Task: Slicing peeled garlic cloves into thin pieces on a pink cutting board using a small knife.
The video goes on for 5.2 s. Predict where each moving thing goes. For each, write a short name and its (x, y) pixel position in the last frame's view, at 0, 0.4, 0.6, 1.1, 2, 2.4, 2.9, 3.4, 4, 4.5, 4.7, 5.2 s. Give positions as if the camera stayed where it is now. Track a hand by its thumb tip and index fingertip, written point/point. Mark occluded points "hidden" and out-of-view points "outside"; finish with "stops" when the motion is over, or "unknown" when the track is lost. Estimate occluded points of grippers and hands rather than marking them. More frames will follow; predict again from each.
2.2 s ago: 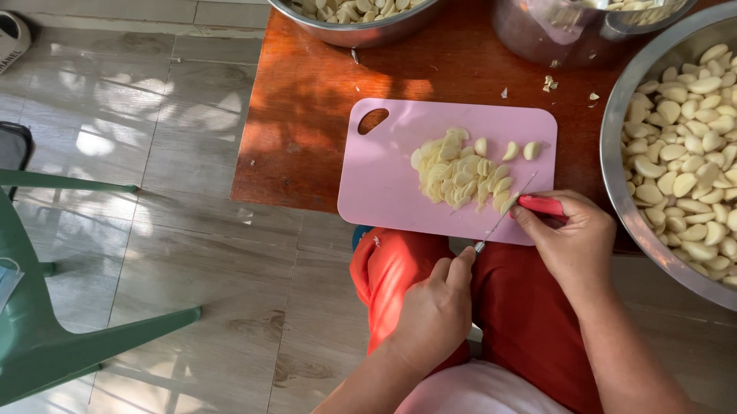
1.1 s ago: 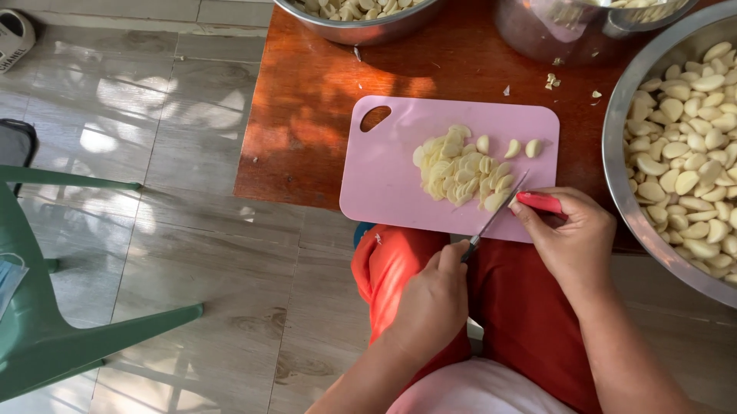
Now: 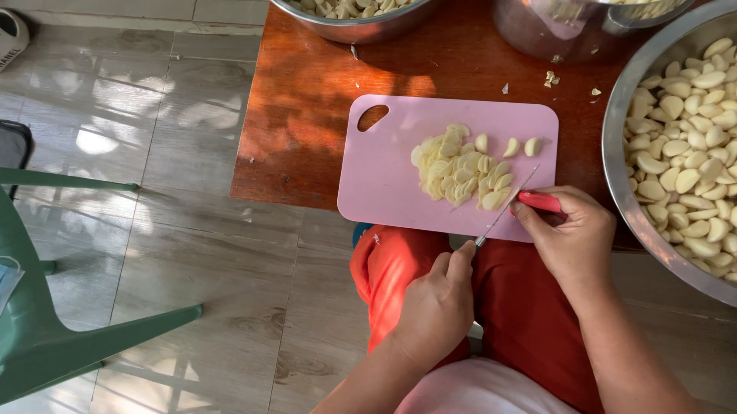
small knife with dark handle: (492, 227) (499, 218) (502, 214) (498, 219) (488, 230) (491, 227) (501, 215) (486, 231) (487, 235) (492, 228) (495, 225) (503, 213)
left hand: (459, 277)/(467, 244) (465, 271)/(475, 235) (465, 270)/(480, 232) (461, 279)/(476, 237) (461, 275)/(465, 251) (461, 274)/(468, 245) (463, 272)/(478, 233) (458, 275)/(463, 251) (461, 281)/(463, 257) (460, 279)/(467, 249) (462, 275)/(471, 244) (466, 269)/(484, 230)

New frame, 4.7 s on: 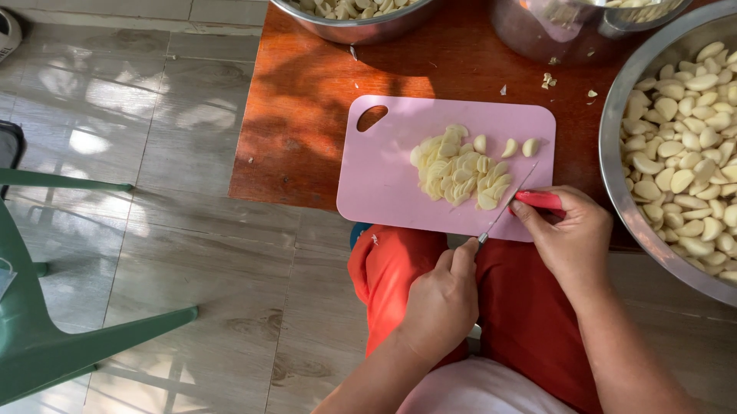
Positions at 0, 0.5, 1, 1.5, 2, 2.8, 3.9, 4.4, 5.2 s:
small knife with dark handle: (494, 223) (502, 212) (487, 231) (485, 213) (482, 227) (478, 235) (487, 227) stops
peeled garlic clove: (512, 200) (510, 198) (511, 197) (507, 205) (497, 147) hidden hidden hidden hidden
peeled garlic clove: (530, 147) (530, 147) (530, 147) (530, 147) (530, 146) (530, 144) (514, 200) stops
left hand: (462, 273)/(470, 242) (465, 267)/(483, 228) (453, 283)/(464, 247) (458, 254)/(463, 235) (457, 255)/(467, 246) (455, 265)/(462, 254) (465, 268)/(467, 245) stops
right hand: (514, 204)/(523, 196) (513, 202)/(522, 196) (514, 202)/(523, 191) (511, 210)/(516, 199) (507, 154)/(504, 141) (534, 149)/(530, 139) (513, 207)/(524, 193) stops

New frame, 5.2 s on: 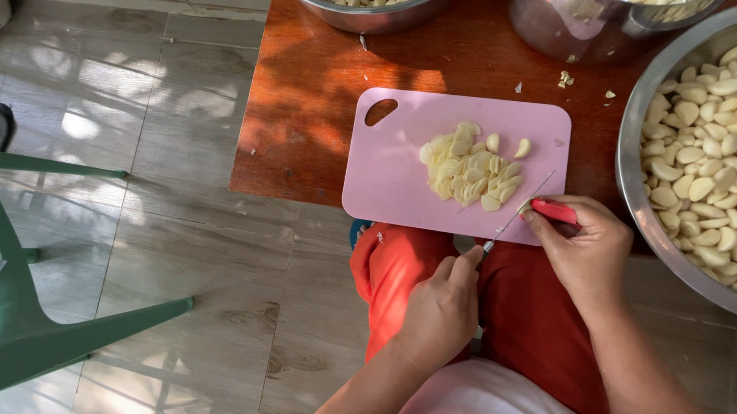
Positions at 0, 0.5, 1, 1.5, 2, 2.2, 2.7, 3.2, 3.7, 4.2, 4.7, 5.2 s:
small knife with dark handle: (500, 232) (502, 231) (501, 231) (501, 231) (500, 235) (503, 232) (506, 228) (506, 225) (501, 232) (498, 239) (501, 233) (513, 220)
left hand: (470, 277)/(476, 250) (465, 280)/(478, 245) (468, 281)/(479, 246) (471, 278)/(477, 251) (457, 288)/(475, 254) (462, 283)/(480, 249) (469, 282)/(482, 244) (469, 277)/(481, 240) (469, 280)/(477, 250) (467, 284)/(474, 259) (458, 287)/(475, 251) (473, 274)/(489, 235)

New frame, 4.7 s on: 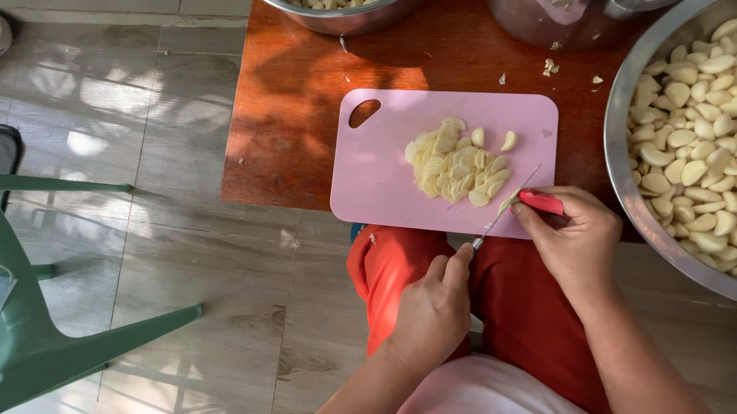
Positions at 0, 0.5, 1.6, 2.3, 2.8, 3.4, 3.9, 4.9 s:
small knife with dark handle: (489, 228) (501, 214) (490, 223) (485, 225) stops
left hand: (449, 284)/(464, 247) (464, 270)/(477, 230) (460, 268)/(466, 242) (456, 273)/(461, 247) (456, 274)/(459, 247) (454, 272)/(459, 245) (456, 271)/(460, 246) (460, 270)/(463, 249)

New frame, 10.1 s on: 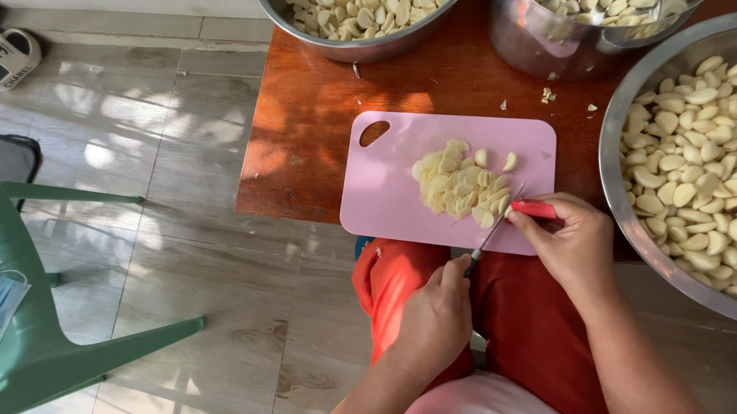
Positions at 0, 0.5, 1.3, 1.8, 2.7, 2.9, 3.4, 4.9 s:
small knife with dark handle: (485, 241) (485, 241) (483, 242) (487, 238) (499, 225) (502, 222) (484, 239) (494, 231)
left hand: (462, 283)/(465, 262) (462, 287)/(465, 262) (459, 290)/(462, 263) (463, 284)/(465, 261) (466, 279)/(478, 245) (467, 278)/(480, 243) (460, 285)/(462, 261) (470, 276)/(473, 252)

